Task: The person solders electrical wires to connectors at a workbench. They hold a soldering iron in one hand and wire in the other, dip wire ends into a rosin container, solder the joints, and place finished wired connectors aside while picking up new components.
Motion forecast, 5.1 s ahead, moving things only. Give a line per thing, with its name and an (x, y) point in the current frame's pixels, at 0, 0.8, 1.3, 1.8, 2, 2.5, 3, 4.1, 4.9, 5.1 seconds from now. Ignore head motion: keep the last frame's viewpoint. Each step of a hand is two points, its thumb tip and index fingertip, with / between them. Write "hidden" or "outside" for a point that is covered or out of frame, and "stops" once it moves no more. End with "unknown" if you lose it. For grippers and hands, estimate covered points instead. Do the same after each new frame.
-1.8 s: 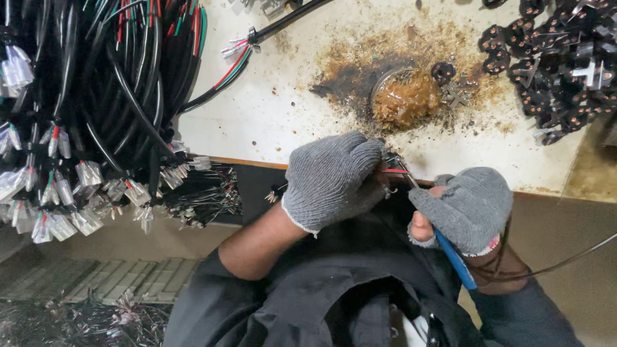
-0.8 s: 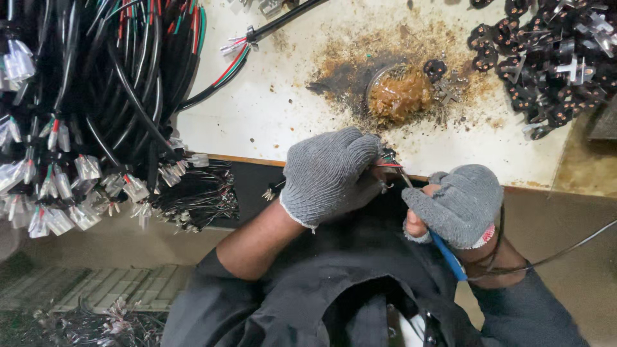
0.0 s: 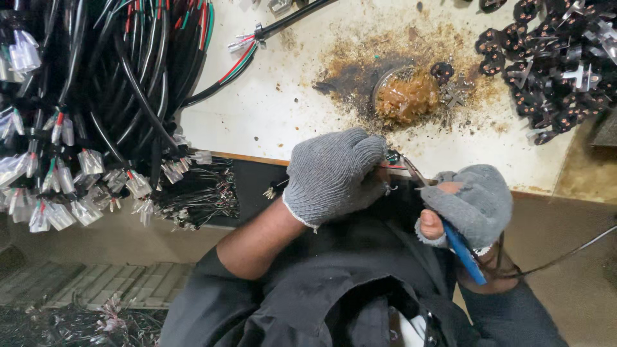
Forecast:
blue-handled soldering iron: (444, 222) (452, 173) (474, 172) (467, 179) (473, 184) (466, 189) (469, 185) (467, 177) (452, 180) (416, 178)
black three-wire cable with round connector: (380, 166) (384, 170) (383, 165) (383, 175) (384, 176) (386, 181) (388, 175) (342, 102) (378, 177) (372, 176)
left hand: (383, 177)/(371, 163) (384, 178)/(374, 164) (384, 174)/(373, 162) (384, 183)/(379, 174) (381, 184)/(376, 175) (384, 191)/(376, 182) (388, 187)/(376, 175) (359, 112)/(344, 111) (379, 208)/(365, 196) (366, 193)/(358, 180)
right hand: (419, 206)/(425, 193) (403, 165)/(426, 152) (405, 164)/(437, 152) (408, 179)/(413, 174) (406, 182)/(418, 170) (408, 179)/(406, 176) (406, 180)/(454, 175) (411, 158)/(470, 159) (388, 168)/(402, 154) (382, 170)/(388, 159)

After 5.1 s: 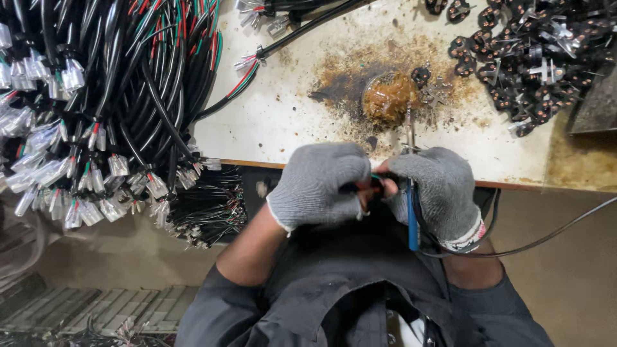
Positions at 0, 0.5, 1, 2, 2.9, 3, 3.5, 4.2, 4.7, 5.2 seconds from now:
blue-handled soldering iron: (412, 183) (416, 185) (419, 221) (420, 236) (412, 226) (420, 223) (499, 166) (534, 120) (459, 167) (433, 175)
black three-wire cable with round connector: (370, 183) (363, 169) (366, 165) (369, 169) (364, 165) (365, 164) (369, 159) (374, 160) stops
round black connector: (465, 66) (465, 66) (465, 66) (465, 66) (465, 66) (465, 66) (465, 66) (465, 66) (416, 152) (408, 138)
left hand: (365, 198)/(356, 186) (363, 182)/(355, 169) (365, 182)/(358, 171) (371, 183)/(366, 166) (368, 167)/(361, 161) (369, 164)/(362, 159) (372, 159)/(367, 158) (373, 161)/(364, 161) (374, 163)/(370, 156) (373, 171)/(372, 156)
right hand: (380, 177)/(385, 166) (383, 173)/(390, 162) (386, 223)/(398, 191) (404, 227)/(400, 213) (394, 214)/(392, 200) (397, 209)/(401, 195) (476, 174)/(509, 136) (462, 100)/(511, 84) (426, 156)/(437, 147) (416, 163)/(420, 161)

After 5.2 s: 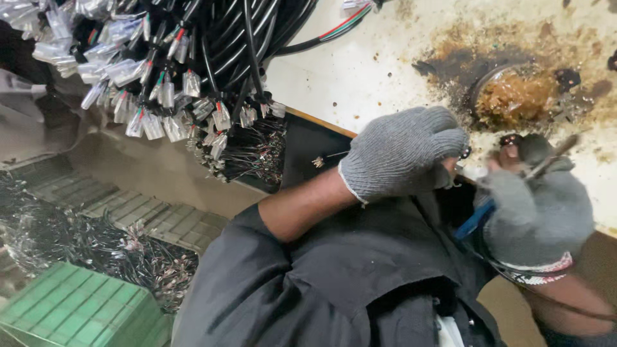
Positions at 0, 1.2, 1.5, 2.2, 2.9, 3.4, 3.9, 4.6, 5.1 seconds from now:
blue-handled soldering iron: (511, 190) (566, 197) (539, 171) (514, 192) (541, 230) (511, 211) (541, 213) (554, 200) (549, 181)
black three-wire cable with round connector: (456, 158) (452, 134) hidden hidden hidden hidden hidden hidden hidden
black three-wire cable: hidden hidden hidden (243, 7) (395, 199) (445, 191) (440, 186) (441, 181) (432, 166)
round black connector: (510, 143) (534, 145) (517, 147) (487, 150) (497, 150) stops
left hand: (445, 165)/(453, 150) (402, 136)/(399, 127) unknown
right hand: (496, 171)/(502, 170) (486, 165)/(547, 149) (549, 137)/(542, 144) (470, 161)/(495, 159) (477, 207)/(483, 201) (456, 196)/(489, 193) (477, 193)/(500, 188) (476, 194)/(502, 185) (469, 185)/(491, 180)

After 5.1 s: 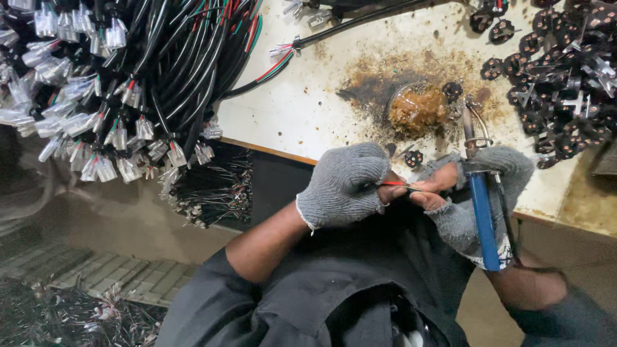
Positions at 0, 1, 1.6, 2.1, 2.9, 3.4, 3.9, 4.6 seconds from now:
blue-handled soldering iron: (478, 183) (475, 193) (465, 190) (461, 185) (451, 231) (442, 241) (434, 249) (436, 251)
black three-wire cable: (380, 183) (383, 181) (354, 115) (335, 133) (376, 181) (380, 183) stops
round black connector: (414, 158) (414, 158) (416, 163) (419, 161) (398, 169) stops
left hand: (401, 197)/(396, 185) (399, 186)/(385, 178) (383, 122)/(367, 117) (362, 137)/(348, 133) (386, 190)/(378, 177) (388, 196)/(379, 176) stops
right hand: (416, 197)/(433, 189) (420, 187)/(479, 174) (424, 172)/(440, 166) (414, 178)/(434, 163) (419, 228)/(439, 206) (417, 224)/(423, 212) (416, 236)/(416, 221) (419, 236)/(415, 222)

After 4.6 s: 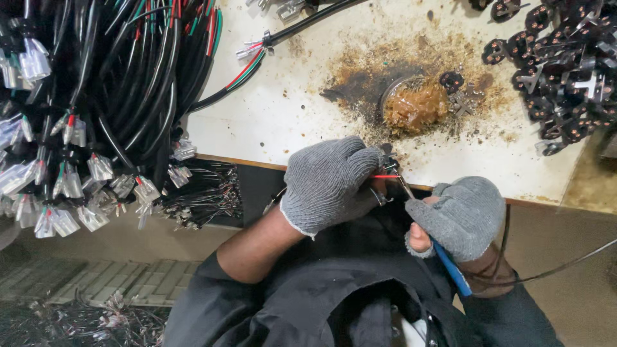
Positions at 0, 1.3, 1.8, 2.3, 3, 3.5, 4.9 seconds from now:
blue-handled soldering iron: (432, 235) (452, 187) (449, 183) (471, 193) (463, 188) (472, 198) (482, 160)
black three-wire cable: (372, 177) (373, 173) (367, 177) (377, 174) (378, 176) (367, 183) (351, 77)
round black connector: (389, 166) (386, 162) (388, 156) (397, 147) (399, 145) (390, 148) (372, 34)
left hand: (380, 189)/(371, 170) (380, 183)/(373, 168) (374, 198)/(375, 172) (385, 185)/(379, 178) (380, 193)/(380, 180) (379, 179)/(364, 182) (370, 91)/(358, 83)
right hand: (414, 221)/(409, 208) (404, 182)/(439, 169) (403, 171)/(428, 160) (400, 190)/(419, 179) (394, 189)/(415, 180) (398, 187)/(444, 169) (421, 158)/(480, 140)

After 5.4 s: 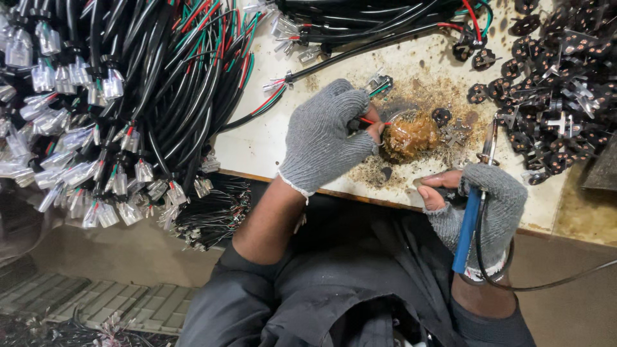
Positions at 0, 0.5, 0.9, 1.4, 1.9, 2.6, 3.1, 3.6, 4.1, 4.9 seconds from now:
blue-handled soldering iron: (475, 193) (471, 229) (431, 204) (435, 209) (434, 211) (438, 263) (423, 265) (436, 261) (424, 258) (469, 211)
black three-wire cable: (361, 118) (376, 209) (383, 198) (377, 185) (381, 186) (386, 189) (385, 191) (387, 188) (389, 186) (391, 185)
round black connector: (382, 85) (412, 197) (394, 198) (393, 184) (393, 185) (397, 190) (396, 193) (397, 188) (398, 185) (401, 183)
left hand: (380, 130)/(369, 122) (386, 240)/(379, 228) (374, 227)/(371, 213) (385, 193)/(372, 185) (388, 197)/(382, 188) (388, 200)/(379, 196) (389, 205)/(381, 198) (391, 197)/(380, 193) (394, 194)/(378, 193) (394, 188)/(380, 188)
right hand: (420, 187)/(455, 175) (395, 208)/(420, 188) (399, 194)/(402, 181) (392, 196)/(405, 181) (393, 198)/(402, 180) (416, 247)/(418, 234) (410, 255)/(409, 243) (417, 245)/(415, 231) (411, 243)/(410, 237) (421, 195)/(440, 187)

